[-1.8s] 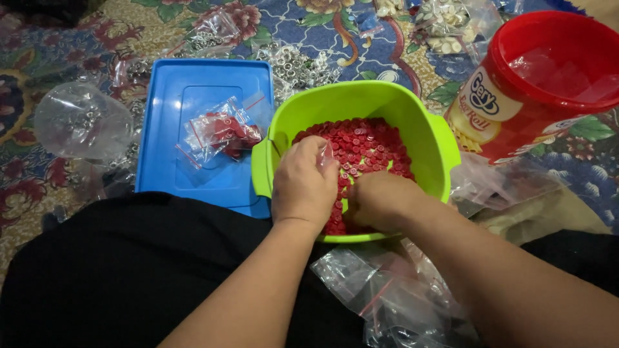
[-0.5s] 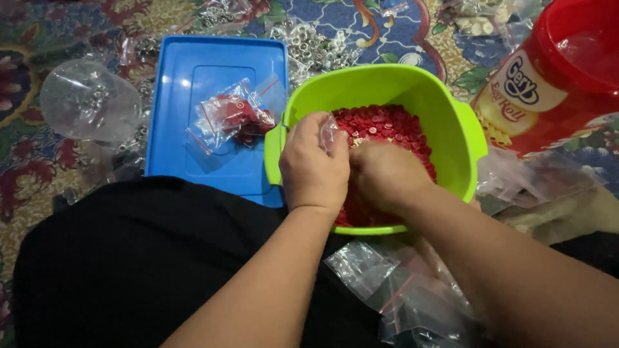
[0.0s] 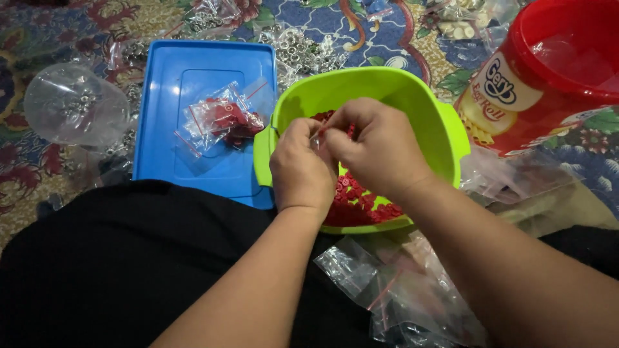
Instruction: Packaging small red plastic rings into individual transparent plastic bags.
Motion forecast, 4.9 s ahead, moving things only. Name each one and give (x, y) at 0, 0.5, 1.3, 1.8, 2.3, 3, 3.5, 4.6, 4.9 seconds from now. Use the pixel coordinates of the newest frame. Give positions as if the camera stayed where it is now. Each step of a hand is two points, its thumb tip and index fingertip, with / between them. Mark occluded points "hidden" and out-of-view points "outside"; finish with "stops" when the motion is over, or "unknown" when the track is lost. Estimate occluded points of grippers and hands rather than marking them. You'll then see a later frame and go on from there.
small clear zip bag with red rings: (320, 143) (327, 143) (345, 150) (342, 153) (321, 131) (328, 137) stops
left hand: (330, 140)/(321, 133) (333, 150)/(326, 143) (346, 153)/(346, 146) (353, 156)/(351, 139) (335, 136)/(311, 112) (336, 144)/(323, 119) (342, 145)/(326, 121) (341, 146)/(324, 120) (339, 146)/(320, 116)
right hand: (332, 140)/(330, 133) (325, 147)/(323, 142) (360, 148)/(361, 151) (369, 151)/(353, 159) (388, 165)/(382, 148) (342, 130)/(337, 121) (376, 168)/(372, 165) (362, 187)/(370, 175) (360, 157)/(366, 154)

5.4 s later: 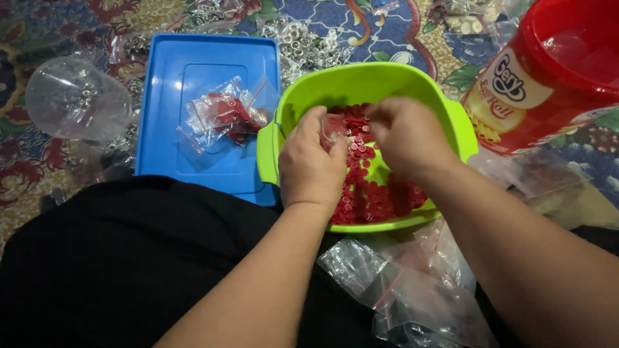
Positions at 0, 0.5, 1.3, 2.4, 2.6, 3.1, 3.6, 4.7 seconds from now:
right hand: (375, 129)/(368, 119) (372, 153)/(367, 150) (365, 154)/(357, 146) (377, 138)/(372, 124) (376, 165)/(375, 161) (352, 114)/(345, 112) (376, 162)/(379, 163) (365, 119)/(364, 118)

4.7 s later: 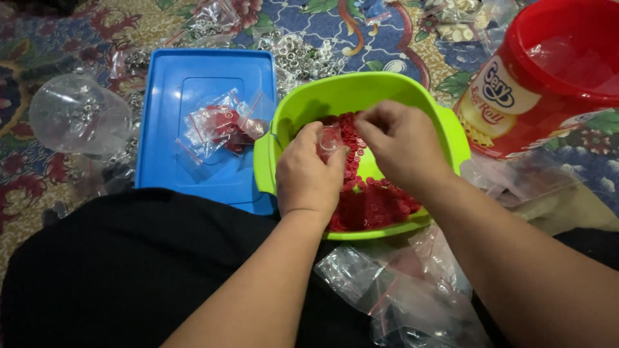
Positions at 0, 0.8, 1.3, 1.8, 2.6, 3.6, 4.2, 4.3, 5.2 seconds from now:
right hand: (358, 128)/(358, 127) (363, 175)/(371, 171) (361, 171)/(354, 161) (356, 130)/(360, 134) (357, 196)/(358, 187) (365, 210)/(361, 209) (359, 180)/(354, 178) (357, 152)/(362, 151) (338, 125)/(346, 125)

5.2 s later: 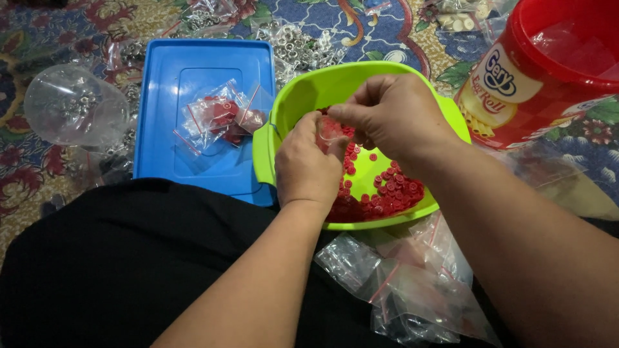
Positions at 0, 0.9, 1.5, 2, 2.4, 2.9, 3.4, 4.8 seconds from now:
right hand: (336, 114)/(344, 114) (358, 106)/(357, 112) (364, 194)/(365, 192) (344, 113)/(343, 114) (365, 189)/(370, 185) (349, 118)/(349, 122) (365, 195)/(375, 188) (349, 170)/(343, 137)

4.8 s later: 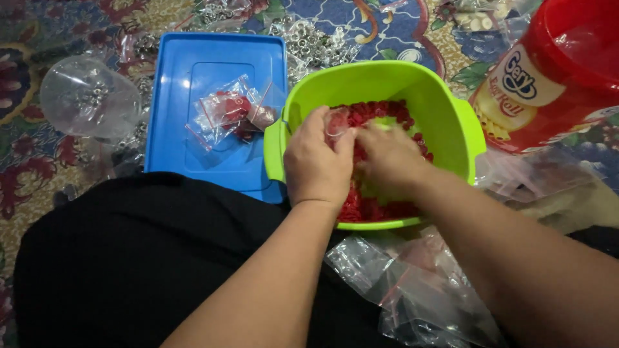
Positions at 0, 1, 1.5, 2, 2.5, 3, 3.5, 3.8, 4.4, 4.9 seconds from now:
small clear zip bag with red rings: (337, 124) (339, 126) (331, 121) (337, 126) (340, 127) (340, 127) (340, 128) (339, 127) (343, 129) (360, 106)
left hand: (353, 135)/(326, 110) (350, 135)/(327, 110) (348, 126)/(320, 106) (340, 136)/(326, 109) (351, 130)/(330, 111) (351, 128)/(329, 112) (349, 138)/(329, 113) (348, 137)/(328, 111) (350, 140)/(331, 113) (375, 125)/(359, 108)
right hand: (359, 168)/(354, 134) (370, 110)/(355, 99) (364, 181)/(353, 180) (360, 108)/(344, 100) (356, 109)/(333, 92) (356, 109)/(334, 92) (352, 116)/(339, 107) (352, 109)/(342, 91) (347, 109)/(345, 91) (375, 86)/(372, 93)

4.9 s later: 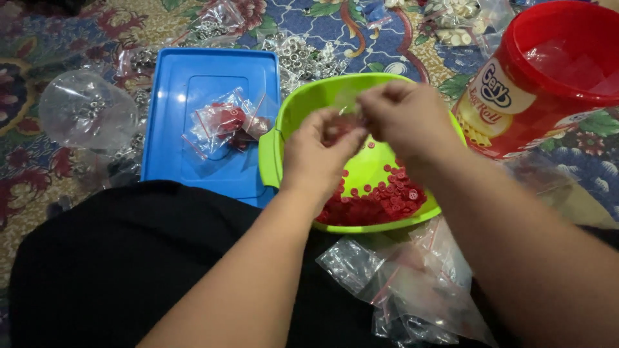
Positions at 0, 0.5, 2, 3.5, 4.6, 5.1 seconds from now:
small clear zip bag with red rings: (346, 116) (357, 103) (245, 154) stops
small empty clear zip bag: hidden hidden hidden (378, 187) (364, 163) (360, 164)
left hand: (362, 134)/(346, 118) (333, 108)/(333, 100) (325, 130)/(325, 127) (377, 167)/(370, 163) (372, 163)/(365, 160) (351, 160)/(356, 166)
right hand: (360, 97)/(358, 104) (391, 68)/(386, 73) (391, 212)/(396, 203) (393, 165)/(395, 160) (358, 156)/(369, 150) (362, 162)/(366, 149)

